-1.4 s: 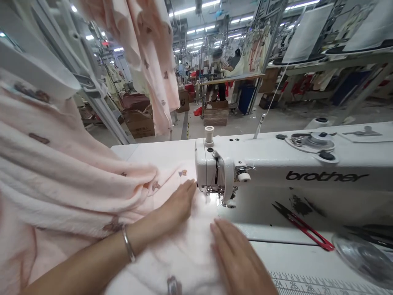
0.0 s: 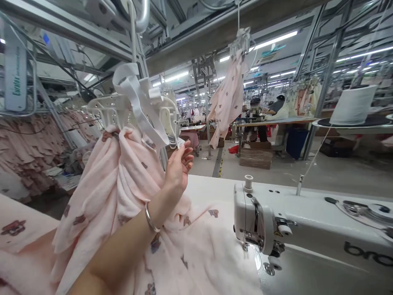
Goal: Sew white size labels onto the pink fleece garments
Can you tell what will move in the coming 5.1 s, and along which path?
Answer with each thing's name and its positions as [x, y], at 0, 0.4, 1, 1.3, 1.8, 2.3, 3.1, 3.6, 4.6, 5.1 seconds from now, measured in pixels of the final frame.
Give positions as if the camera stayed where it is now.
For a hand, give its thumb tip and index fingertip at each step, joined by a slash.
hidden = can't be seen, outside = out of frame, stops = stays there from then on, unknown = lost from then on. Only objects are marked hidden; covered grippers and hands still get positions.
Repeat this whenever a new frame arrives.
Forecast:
pink fleece garment: [144, 225] [144, 225] [144, 225] [144, 225] [152, 224] [150, 228] stops
white size label: [181, 143] outside outside outside [243, 265] [245, 266] [248, 284] [249, 285] [250, 290] [250, 289]
left hand: [185, 146]/[189, 145] outside [248, 291]/[237, 288] [247, 291]/[238, 291] [235, 253]/[234, 255] [242, 260]/[239, 263] [248, 281]/[241, 282] [247, 281]/[242, 284] outside outside

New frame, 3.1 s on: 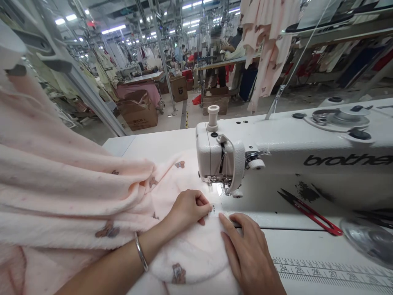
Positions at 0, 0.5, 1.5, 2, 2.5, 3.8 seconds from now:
pink fleece garment: [111, 205] [112, 204] [110, 204] [111, 203] [113, 198] [114, 193]
white size label: [213, 210] [214, 210] [215, 214] [215, 213] [208, 196] [210, 189]
left hand: [213, 207]/[208, 210] [212, 207]/[208, 211] [206, 243]/[217, 220] [206, 243]/[220, 219] [198, 225]/[211, 205] [199, 210]/[208, 193]
right hand: [227, 236]/[221, 216] [229, 236]/[221, 216] [230, 236]/[222, 217] [230, 231]/[225, 213] [233, 199]/[218, 188] [237, 214]/[215, 195]

